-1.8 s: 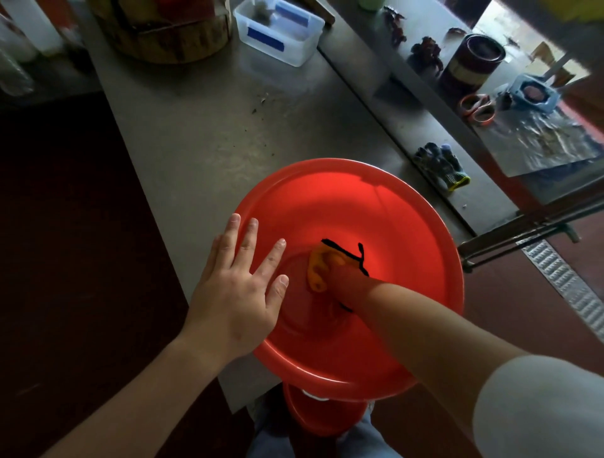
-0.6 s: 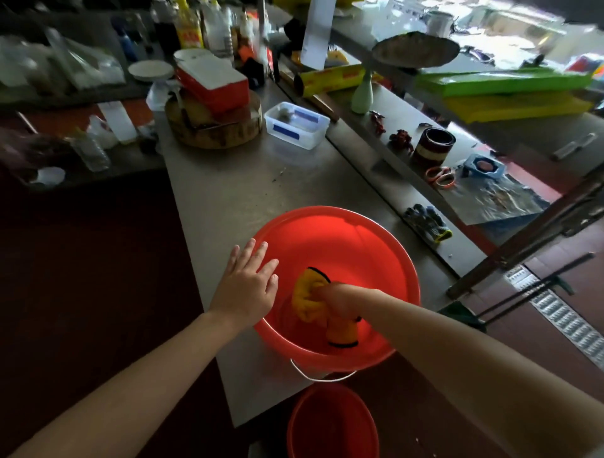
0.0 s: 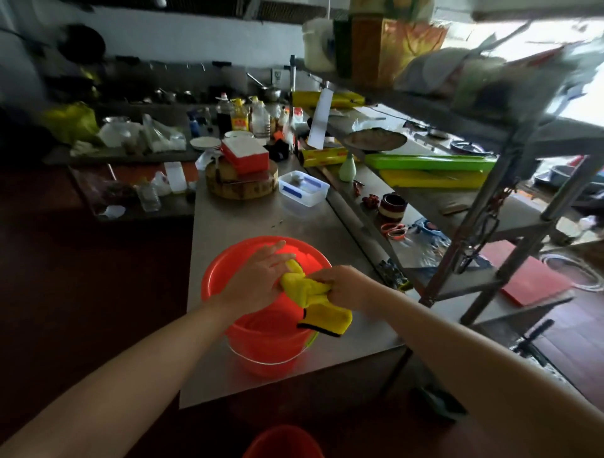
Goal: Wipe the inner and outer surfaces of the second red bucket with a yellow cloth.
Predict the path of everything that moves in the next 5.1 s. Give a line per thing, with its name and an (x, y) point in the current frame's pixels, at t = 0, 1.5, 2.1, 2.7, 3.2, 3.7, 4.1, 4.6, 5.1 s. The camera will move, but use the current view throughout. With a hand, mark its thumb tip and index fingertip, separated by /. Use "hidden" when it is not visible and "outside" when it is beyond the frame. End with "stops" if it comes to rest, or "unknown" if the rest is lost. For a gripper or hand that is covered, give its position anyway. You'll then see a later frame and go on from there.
large red bucket: (266, 307) (266, 307) (266, 307) (266, 307) (266, 307) (273, 301) (274, 301) (293, 320) (351, 392)
yellow cloth with black trim: (314, 300) (373, 299) (360, 345) (365, 337) (365, 346) stops
left hand: (281, 287)/(291, 273) (358, 284)/(362, 280) (350, 369)/(352, 364) (355, 359)/(356, 339) (328, 311)/(320, 286) (297, 338)/(285, 309) (297, 345)/(286, 313) (280, 342)/(268, 314) (284, 373)/(266, 353)
right hand: (334, 295)/(312, 283) (396, 279)/(386, 277) (391, 367)/(374, 355) (391, 353)/(374, 333) (341, 271)/(338, 271) (331, 291)/(338, 269) (332, 294)/(328, 289) (362, 311)/(354, 301) (453, 410)/(435, 383)

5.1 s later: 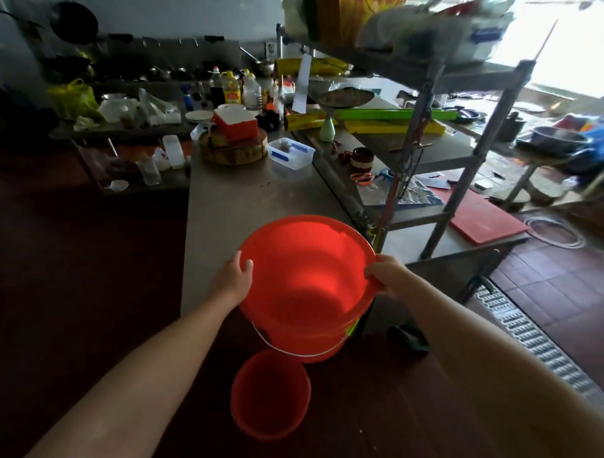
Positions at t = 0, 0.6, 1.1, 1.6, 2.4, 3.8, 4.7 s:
large red bucket: (307, 285) (383, 331) (378, 319) (288, 285) (254, 267) (265, 262) (266, 263)
left hand: (249, 260)/(238, 252) (331, 292)/(318, 285) (393, 309)/(386, 297) (263, 225)/(261, 226) (232, 258)/(236, 214) (241, 214)/(237, 199) (248, 212)/(241, 197)
right hand: (371, 280)/(363, 266) (464, 331)/(448, 311) (429, 283)/(426, 281) (314, 223)/(312, 226) (256, 241)/(257, 219) (320, 249)/(319, 233) (336, 273)/(331, 264)

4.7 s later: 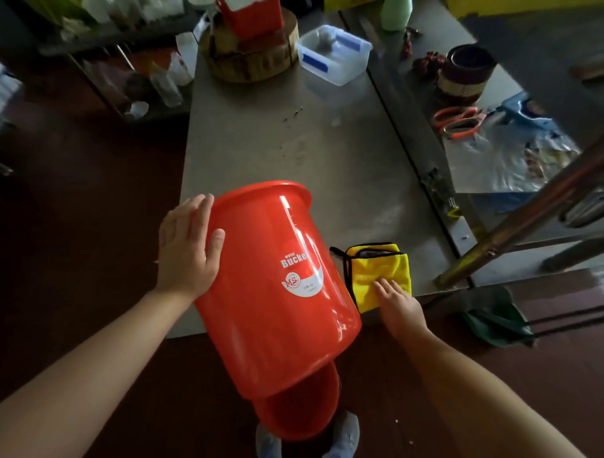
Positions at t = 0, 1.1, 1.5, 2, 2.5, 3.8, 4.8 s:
large red bucket: (269, 288) (228, 307) (222, 305) (233, 302) (235, 303) (225, 296) (222, 297)
yellow cloth with black trim: (377, 276) (227, 257) (232, 252) (267, 248) (218, 274) (283, 291) (294, 310)
left hand: (218, 229)/(205, 197) (185, 222)/(201, 204) (163, 236)/(179, 213) (163, 235)/(177, 212) (160, 237)/(178, 212) (162, 221)/(186, 194) (159, 228)/(180, 201)
right hand: (384, 299)/(378, 280) (166, 303)/(185, 246) (185, 270)/(203, 224) (224, 241)/(253, 207) (175, 309)/(182, 262) (250, 288)/(284, 245) (269, 314)/(293, 271)

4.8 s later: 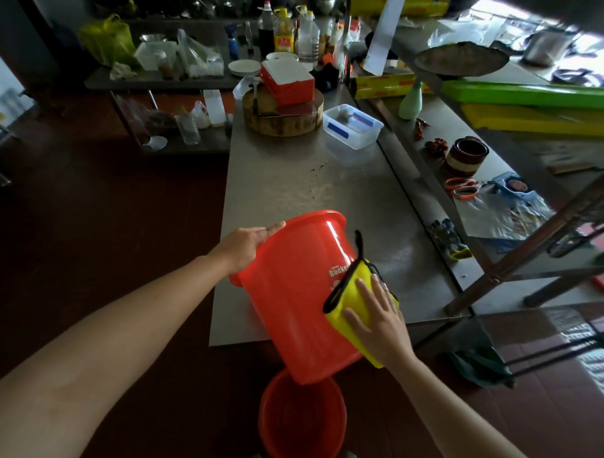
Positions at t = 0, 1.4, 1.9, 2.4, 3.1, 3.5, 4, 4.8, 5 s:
large red bucket: (304, 296) (300, 297) (300, 300) (297, 302) (284, 307) (288, 310) (296, 307) (302, 288) (302, 286)
yellow cloth with black trim: (361, 310) (327, 319) (304, 264) (329, 324) (317, 309) (323, 342) (333, 329) (294, 254) (303, 254)
left hand: (259, 237)/(281, 218) (261, 240)/(279, 225) (250, 245)/(265, 227) (279, 233)/(288, 216) (243, 244)/(255, 227) (279, 232)/(287, 215) (299, 226)/(303, 222) (251, 226)/(265, 211) (251, 225)/(263, 212)
right hand: (349, 307)/(361, 279) (296, 346)/(308, 304) (275, 281)/(290, 247) (302, 340)/(320, 301) (294, 316)/(313, 279) (298, 352)/(317, 312) (308, 328)/(330, 292) (261, 262)/(279, 227) (276, 255)/(295, 224)

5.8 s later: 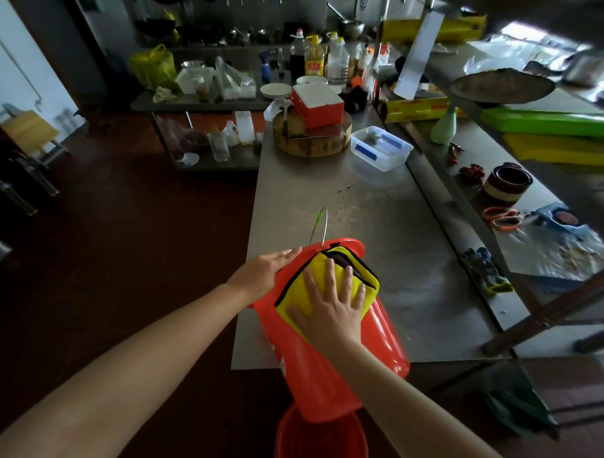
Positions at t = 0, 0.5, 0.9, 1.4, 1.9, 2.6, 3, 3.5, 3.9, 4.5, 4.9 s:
large red bucket: (328, 329) (323, 328) (327, 325) (324, 328) (329, 325) (328, 323) (329, 327) (321, 327) (322, 332) (317, 332) (318, 337)
yellow cloth with black trim: (327, 293) (370, 314) (308, 318) (382, 337) (322, 335) (372, 353) (323, 323) (337, 337) (333, 316) (353, 360) (340, 345)
left hand: (276, 266)/(298, 244) (266, 268)/(292, 243) (264, 269)/(292, 245) (268, 266)/(295, 242) (270, 265)/(301, 242) (279, 261)/(310, 238) (275, 264)/(304, 242) (273, 267)/(295, 248) (275, 272)/(289, 250) (277, 269)/(285, 250) (306, 248)/(323, 238)
right hand: (291, 306)/(311, 268) (358, 294)/(377, 281) (279, 351)/(284, 311) (372, 321)/(385, 300) (292, 366)/(299, 326) (336, 358)/(356, 326) (293, 342)/(300, 305) (309, 355)/(323, 316) (303, 321)/(322, 286) (327, 366)/(350, 328) (311, 343)/(337, 309)

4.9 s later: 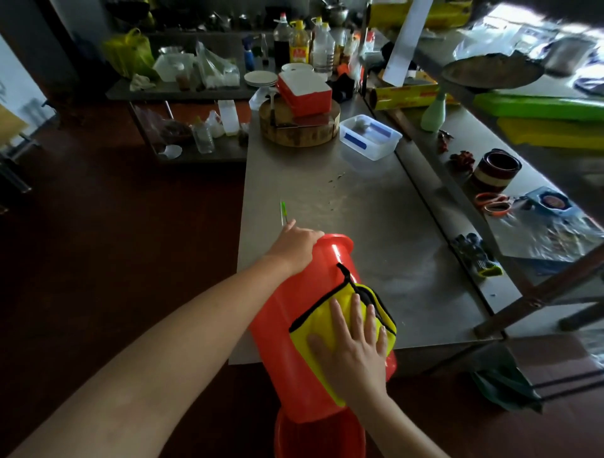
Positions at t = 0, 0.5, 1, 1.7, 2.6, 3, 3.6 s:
large red bucket: (319, 328) (307, 329) (300, 333) (360, 325) (356, 346) (353, 347) (348, 351)
yellow cloth with black trim: (343, 335) (324, 304) (346, 362) (361, 288) (378, 308) (359, 309) (375, 307)
left hand: (304, 239)/(321, 228) (288, 246)/(300, 236) (339, 248)/(333, 245) (320, 254)/(326, 245) (322, 267)/(328, 253) (312, 272)/(318, 260) (294, 278)/(323, 254)
right hand: (313, 335)/(338, 299) (300, 310)/(323, 277) (321, 366)/(344, 326) (321, 286)/(350, 251) (351, 297)/(380, 268) (319, 310)/(346, 273) (361, 290)/(381, 270)

